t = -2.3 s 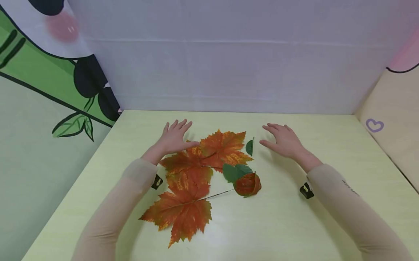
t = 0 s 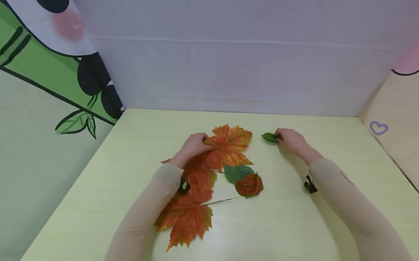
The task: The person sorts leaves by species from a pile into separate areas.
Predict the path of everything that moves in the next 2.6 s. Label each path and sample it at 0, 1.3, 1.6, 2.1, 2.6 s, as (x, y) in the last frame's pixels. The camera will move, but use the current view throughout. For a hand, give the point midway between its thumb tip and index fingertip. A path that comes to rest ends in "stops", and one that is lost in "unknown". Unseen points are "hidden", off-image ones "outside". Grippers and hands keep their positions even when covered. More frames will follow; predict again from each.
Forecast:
large orange maple leaf: (227, 146) (224, 145) (223, 144) (219, 145) (217, 149)
small dark green leaf: (270, 138) (317, 125) (321, 124) (330, 128) (327, 134)
left hand: (205, 145) (202, 144) (200, 144) (196, 146) (194, 147)
right hand: (270, 138) (315, 129) (318, 130) (328, 132) (321, 131)

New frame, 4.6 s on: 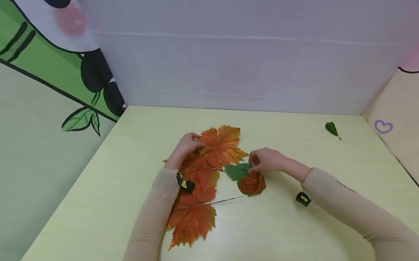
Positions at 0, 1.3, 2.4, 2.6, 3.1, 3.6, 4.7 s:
small green serrated leaf: (243, 170) (267, 139) (294, 114) (300, 111) (309, 109) (312, 110) (317, 115)
right hand: (243, 169) (262, 139) (290, 113) (294, 110) (304, 105) (306, 106) (313, 114)

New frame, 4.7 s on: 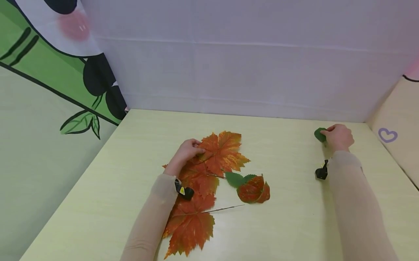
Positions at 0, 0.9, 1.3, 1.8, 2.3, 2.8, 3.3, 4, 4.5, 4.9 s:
small green serrated leaf: (234, 180) (234, 180) (234, 180) (234, 180) (234, 178) (231, 177) (244, 160) (269, 150) (288, 141) (299, 138)
right hand: (317, 132) (293, 130) (268, 142) (239, 170) (234, 180) (231, 176) (238, 157) (262, 143) (281, 134) (295, 130)

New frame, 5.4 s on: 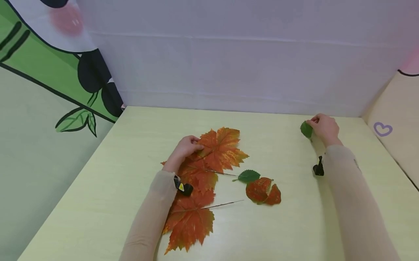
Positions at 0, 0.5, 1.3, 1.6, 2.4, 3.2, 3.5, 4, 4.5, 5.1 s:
small green serrated leaf: (249, 176) (249, 176) (249, 176) (249, 176) (251, 172) (261, 156) (267, 151) (282, 133) (289, 125) (291, 129)
right hand: (302, 122) (302, 124) (263, 153) (251, 167) (250, 173) (258, 159) (266, 152) (278, 131) (286, 121) (289, 124)

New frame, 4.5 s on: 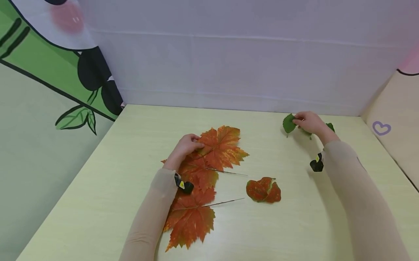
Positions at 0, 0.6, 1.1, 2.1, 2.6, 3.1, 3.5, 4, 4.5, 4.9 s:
small orange oval leaf: (258, 189) (258, 189) (258, 189) (258, 189) (257, 192) (257, 183) (271, 164) (298, 151) (320, 148) (331, 147)
right hand: (286, 120) (289, 123) (288, 125) (261, 167) (253, 189) (254, 181) (269, 163) (296, 148) (317, 145) (327, 143)

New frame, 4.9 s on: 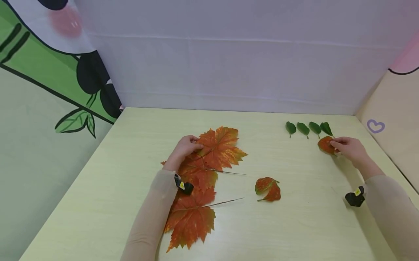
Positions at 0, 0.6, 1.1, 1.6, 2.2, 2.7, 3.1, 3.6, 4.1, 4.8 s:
small orange-green oval leaf: (264, 185) (264, 185) (264, 185) (264, 185) (261, 184) (263, 182) (265, 172) (278, 158) (304, 150) (317, 146)
right hand: (324, 142) (328, 142) (321, 141) (276, 162) (259, 179) (259, 179) (262, 172) (276, 159) (300, 151) (313, 146)

